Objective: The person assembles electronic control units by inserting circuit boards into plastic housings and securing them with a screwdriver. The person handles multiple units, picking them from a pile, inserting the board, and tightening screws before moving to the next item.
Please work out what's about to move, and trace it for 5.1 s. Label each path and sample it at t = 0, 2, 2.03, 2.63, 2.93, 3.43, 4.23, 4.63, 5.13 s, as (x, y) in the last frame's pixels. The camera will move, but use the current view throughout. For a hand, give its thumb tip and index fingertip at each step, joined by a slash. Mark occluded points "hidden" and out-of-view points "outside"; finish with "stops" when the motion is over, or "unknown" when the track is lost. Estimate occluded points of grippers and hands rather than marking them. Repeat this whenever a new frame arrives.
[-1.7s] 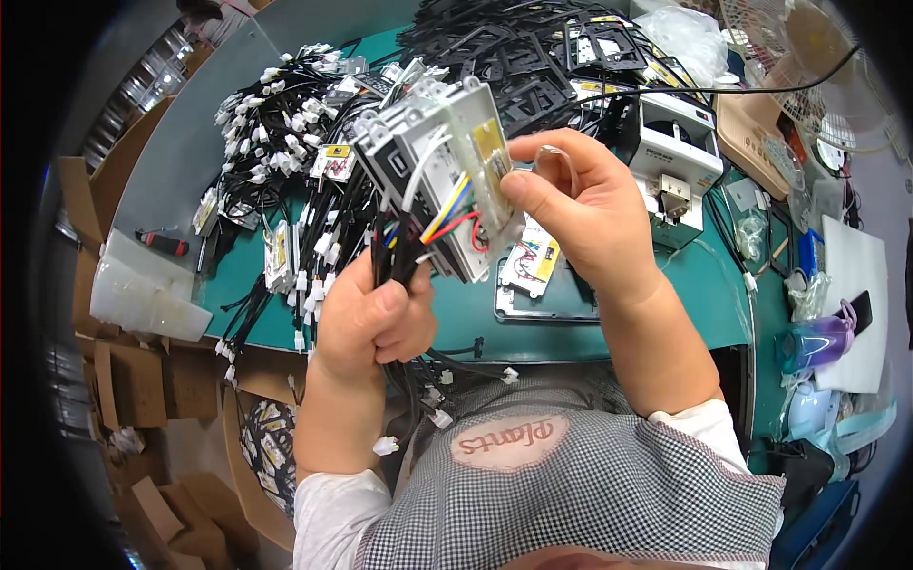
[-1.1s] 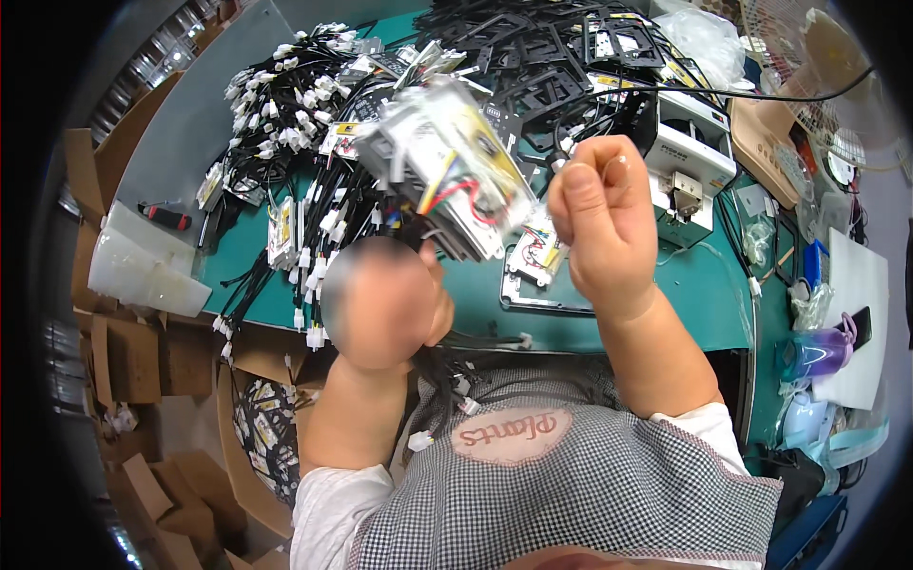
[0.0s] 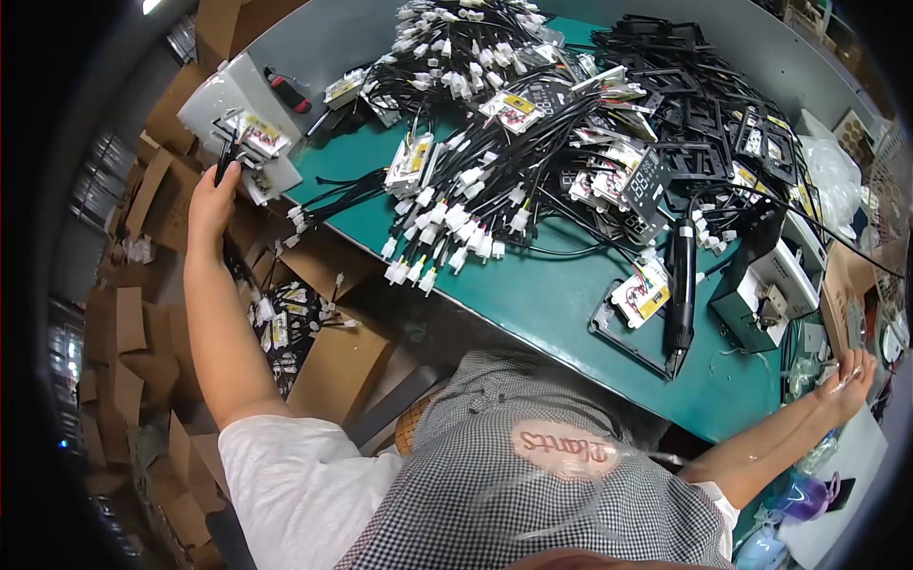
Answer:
bunch of wired display modules: (254, 142) (588, 75) stops
bunch of wired display modules: (345, 88) (348, 92) (349, 90) outside outside outside (736, 138) (694, 80) (701, 122)
clear plastic film strips: (756, 435) hidden hidden (724, 282) (732, 333) hidden hidden (710, 287) (714, 257)
left hand: (236, 161)/(236, 172) (339, 103)/(331, 87) (341, 103)/(332, 86) outside outside outside (714, 207)/(697, 234) (665, 128)/(640, 116) (658, 179)/(641, 154)
right hand: (870, 352)/(863, 362) (772, 235)/(767, 237) (770, 235)/(765, 236) (769, 228)/(763, 231) (791, 279)/(782, 282) (740, 235)/(745, 207) (651, 223)/(613, 245) (712, 210)/(718, 207) (714, 206)/(726, 198)

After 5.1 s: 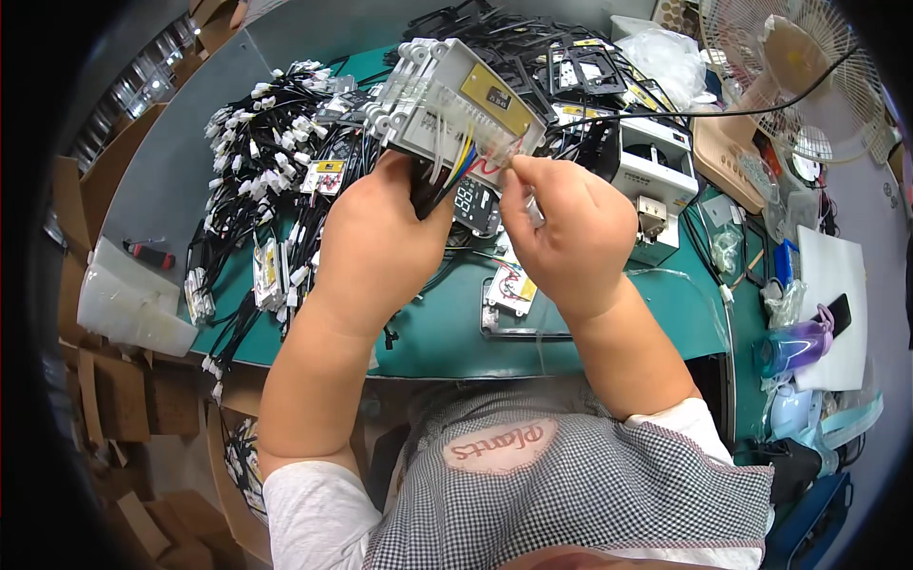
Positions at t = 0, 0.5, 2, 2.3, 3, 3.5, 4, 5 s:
bunch of wired display modules: (459, 111) (463, 119) (442, 169) (445, 178) (444, 185) (460, 214) (469, 256) (471, 280)
clear plastic film strips: (539, 228) (537, 212) (517, 212) (500, 241) (504, 231) (519, 270) (533, 255) (541, 254)
left hand: (448, 188)/(424, 175) (447, 198)/(425, 176) (395, 248)/(384, 209) (396, 244)/(387, 212) (410, 246)/(395, 221) (404, 265)/(402, 227) (408, 302)/(414, 269) (395, 308)/(405, 288)
right hand: (515, 180)/(521, 166) (495, 187)/(513, 174) (458, 245)/(485, 205) (478, 234)/(487, 222) (468, 243)/(487, 236) (523, 237)/(540, 258) (497, 267)/(513, 249) (512, 255)/(501, 223)

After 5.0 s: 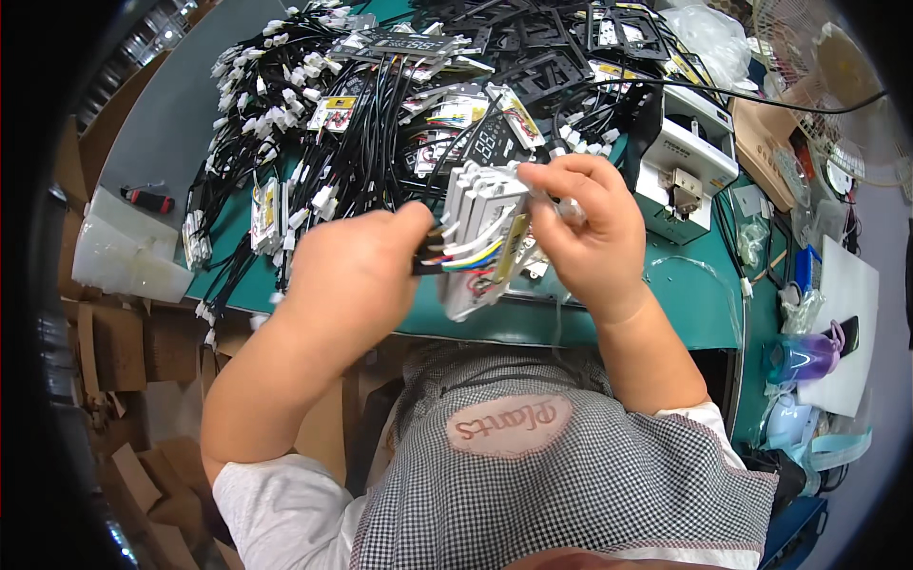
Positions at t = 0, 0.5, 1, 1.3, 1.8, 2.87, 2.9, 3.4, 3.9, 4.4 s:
bunch of wired display modules: (485, 235) (530, 194) (486, 165) (346, 137) (422, 139) (507, 189) (520, 200) (548, 250) (537, 233) (556, 259)
clear plastic film strips: (568, 214) (508, 314) (542, 312) (559, 262) (559, 205) hidden hidden hidden (578, 293) (588, 206)
left hand: (396, 260)/(409, 239) (444, 222)/(446, 185) (405, 221)/(411, 188) (329, 193)/(324, 166) (428, 211)/(414, 185) (496, 251)/(473, 232) (495, 255)/(474, 236) (486, 292)/(481, 261) (491, 311)/(483, 277) (500, 330)/(505, 295)
right hand: (534, 211)/(525, 174) (492, 214)/(481, 190) (517, 239)/(479, 229) (534, 233)/(520, 197) (508, 197)/(511, 182) (542, 190)/(548, 166) (540, 195)/(542, 170) (548, 236)/(537, 223) (559, 204)/(545, 194) (555, 188)/(544, 180)

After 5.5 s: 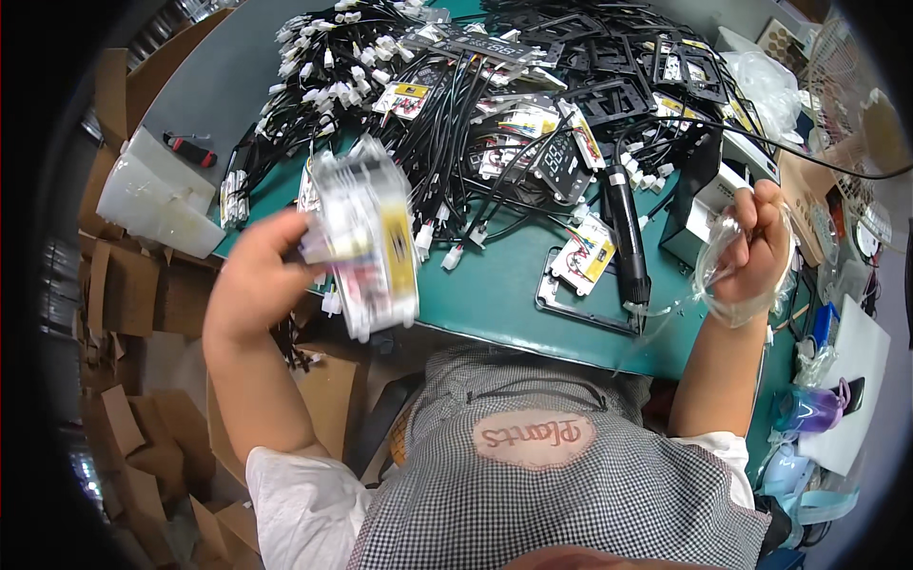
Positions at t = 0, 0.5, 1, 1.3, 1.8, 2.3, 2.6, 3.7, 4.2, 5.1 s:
bunch of wired display modules: (365, 239) (430, 43) (471, 43) stops
clear plastic film strips: (730, 271) (770, 344) (797, 351) (810, 413) (679, 417) (646, 429) hidden hidden hidden hidden
black electric screwdriver: (625, 239) (625, 239) (625, 239) (625, 239) (625, 239) (625, 239) (625, 239) (748, 238) (814, 312) (774, 312)
white wired display module with yellow label: (585, 255) (585, 255) (585, 255) (585, 255) (585, 255) (585, 255) (585, 255) (589, 254) (599, 264) (619, 285)
left hand: (332, 252)/(337, 233) (455, 82)/(419, 59) (696, 434)/(729, 341) (661, 401)/(671, 382) (688, 427)/(695, 404) (652, 426)/(682, 404) (630, 382)/(654, 358) (581, 250)/(607, 261) unknown
right hand: (773, 205)/(763, 190) (833, 283)/(822, 271) (876, 276)/(882, 274) unknown

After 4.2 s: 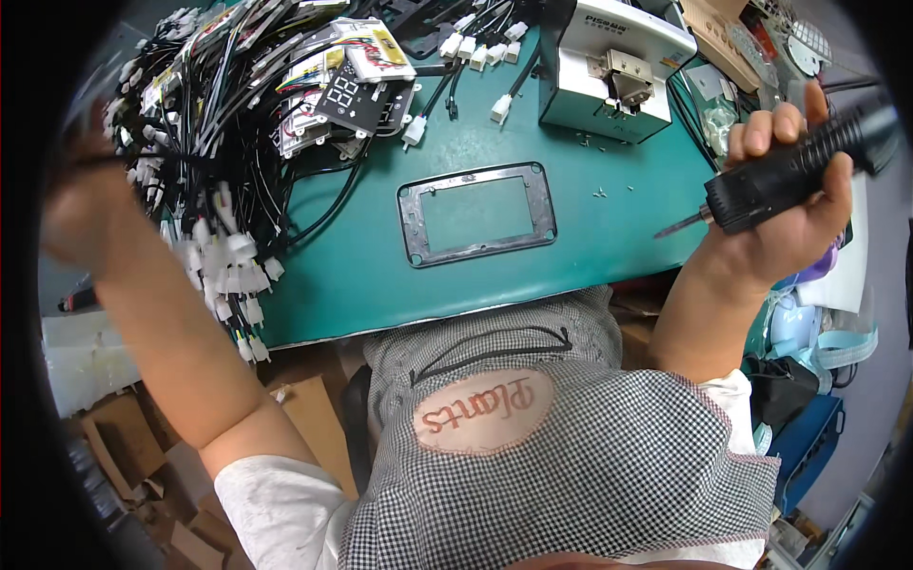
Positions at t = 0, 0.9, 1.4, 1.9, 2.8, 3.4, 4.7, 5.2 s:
black electric screwdriver: (799, 168) (741, 182) (725, 168) (751, 220) (743, 238) (724, 230) (740, 141) (778, 98)
white wired display module with yellow label: (464, 187) (493, 205) (498, 211) (498, 209) (512, 210) stops
right hand: (848, 176)/(803, 88) (778, 187)/(770, 120) (798, 208)/(757, 115) (783, 278)/(761, 170) (835, 315)/(803, 193) (828, 278)/(782, 178) (817, 222)/(728, 82) (841, 153)/(770, 52)

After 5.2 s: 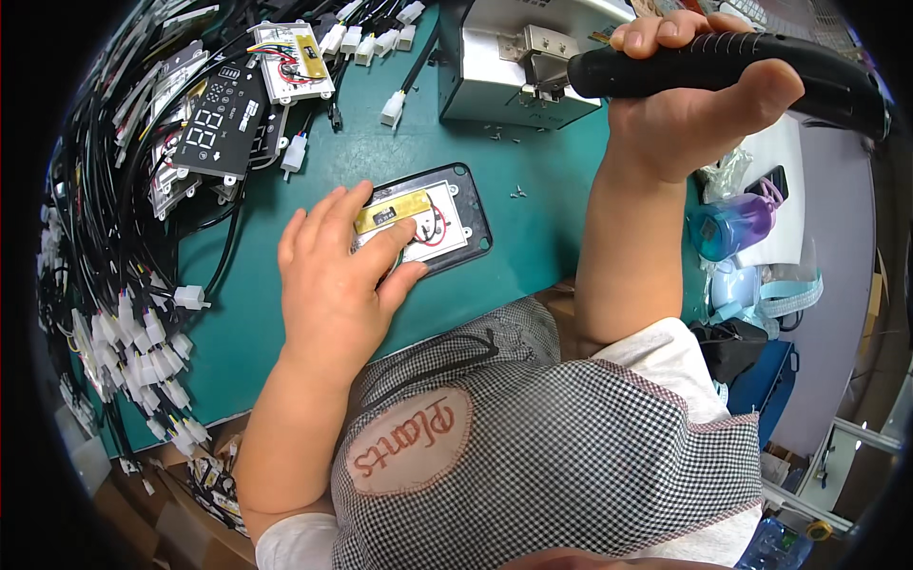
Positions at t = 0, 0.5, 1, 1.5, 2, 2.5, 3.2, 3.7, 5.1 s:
black electric screwdriver: (728, 74) (626, 216) (619, 231) (736, 88) (643, 142) (422, 260) (341, 250) (621, 240) (580, 85)
black plastic housing frame: (417, 225) (417, 225) (417, 225) (417, 225) (400, 233) (378, 245) (376, 241) (403, 230) hidden
white wired display module with yellow label: (409, 225) (409, 225) (409, 225) (409, 225) (397, 231) (372, 242) (368, 242) (405, 228) hidden
left hand: (405, 271)/(401, 225) (391, 270)/(394, 227) (393, 271)/(392, 228) (393, 275)/(394, 230) (368, 279)/(361, 213) (338, 289)/(336, 232) (341, 283)/(334, 228) (387, 290)/(341, 210) (265, 43)/(248, 24)
right hand: (808, 142)/(717, 17) (720, 333)/(598, 150) (663, 322)/(535, 149) (832, 182)/(743, 38) (813, 259)/(655, 42) (590, 391)/(328, 218) (408, 376)/(306, 189) (790, 362)/(644, 102) (676, 177)/(520, 50)

